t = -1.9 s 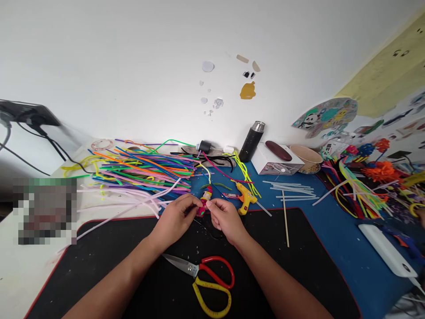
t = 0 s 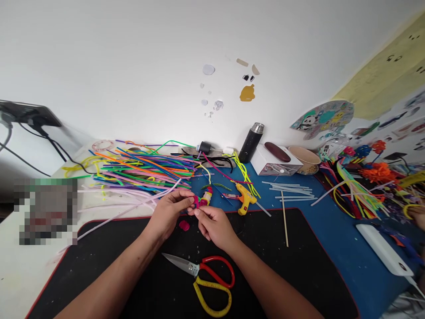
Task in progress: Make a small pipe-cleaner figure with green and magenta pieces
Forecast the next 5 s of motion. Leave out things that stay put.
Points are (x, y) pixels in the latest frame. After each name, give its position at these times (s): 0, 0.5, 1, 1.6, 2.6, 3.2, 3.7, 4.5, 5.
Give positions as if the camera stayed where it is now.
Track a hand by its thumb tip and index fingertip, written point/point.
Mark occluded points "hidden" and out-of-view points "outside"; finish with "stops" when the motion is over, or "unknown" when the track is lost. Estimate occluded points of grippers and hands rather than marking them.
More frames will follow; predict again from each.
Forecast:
small magenta and green pipe-cleaner piece: (197, 202) (196, 206) (198, 223) (197, 212) (195, 202) (195, 204) (197, 204) (202, 204) (201, 206)
left hand: (197, 199)/(193, 196) (195, 205)/(193, 200) (199, 224)/(199, 221) (196, 213)/(196, 212) (196, 200)/(193, 195) (196, 200)/(196, 197) (200, 202)/(200, 200) (205, 202)/(201, 197) (206, 203)/(200, 207)
right hand: (193, 207)/(191, 220) (191, 211)/(195, 224) (200, 221)/(205, 231) (201, 216)/(204, 224) (191, 209)/(199, 223) (191, 210)/(198, 221) (196, 206)/(196, 217) (202, 205)/(201, 210) (202, 208)/(203, 215)

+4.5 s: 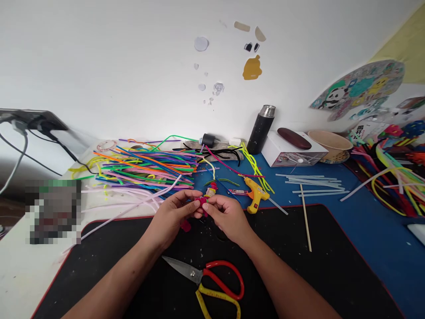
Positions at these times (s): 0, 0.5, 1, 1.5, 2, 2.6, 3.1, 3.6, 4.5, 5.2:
small magenta and green pipe-cleaner piece: (203, 203) (201, 205) (203, 205) (203, 204) (203, 204) (203, 205) (201, 211) (200, 211) (203, 204) (202, 207)
left hand: (204, 201)/(202, 195) (205, 203)/(201, 206) (205, 202)/(202, 200) (205, 205)/(197, 212) (206, 205)/(197, 212) (205, 203)/(195, 211) (197, 207)/(208, 201) (200, 207)/(200, 211) (203, 205)/(203, 199) (203, 204)/(201, 204)
right hand: (202, 204)/(203, 209) (203, 207)/(205, 215) (203, 206)/(205, 214) (204, 205)/(205, 212) (204, 205)/(205, 213) (200, 207)/(205, 214) (203, 210)/(202, 220) (198, 214)/(198, 223) (202, 204)/(204, 210) (206, 205)/(208, 212)

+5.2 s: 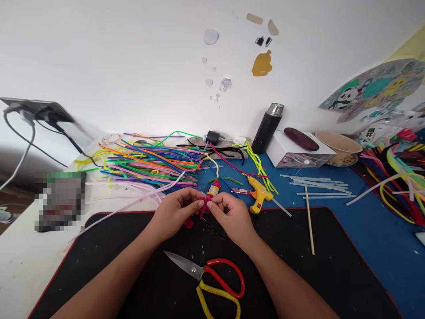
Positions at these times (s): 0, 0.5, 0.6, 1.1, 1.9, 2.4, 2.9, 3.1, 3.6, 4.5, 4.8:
left hand: (206, 201)/(204, 201) (207, 201)/(205, 201) (209, 202)/(206, 202) (207, 202)/(205, 201) (207, 202)/(206, 202) (208, 204)/(208, 200) (207, 204)/(206, 203) (205, 206)/(206, 206) (205, 206)/(205, 208) stops

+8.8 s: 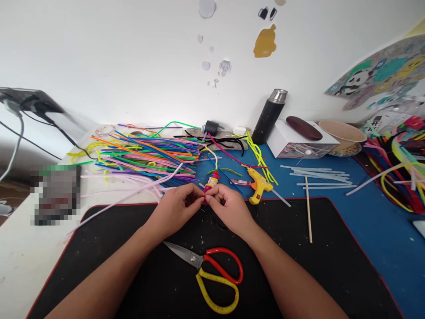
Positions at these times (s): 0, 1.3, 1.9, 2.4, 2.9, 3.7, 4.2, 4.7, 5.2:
left hand: (204, 198)/(204, 201) (201, 191)/(203, 189) (206, 201)/(202, 201) (207, 194)/(200, 194) (205, 194)/(198, 192) (206, 196)/(202, 195) (203, 192)/(199, 192) (196, 189)/(196, 187) (198, 191)/(198, 189)

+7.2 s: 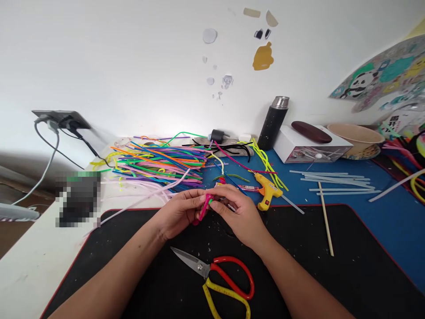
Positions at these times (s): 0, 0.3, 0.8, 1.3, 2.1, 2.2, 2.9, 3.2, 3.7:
right hand: (211, 202)/(205, 194) (210, 202)/(211, 201) (213, 200)/(212, 199) (214, 197)/(214, 197) (214, 197)/(214, 200) (214, 197)/(214, 201) (214, 199)/(212, 203) (213, 198)/(214, 202) (214, 197)/(216, 201)

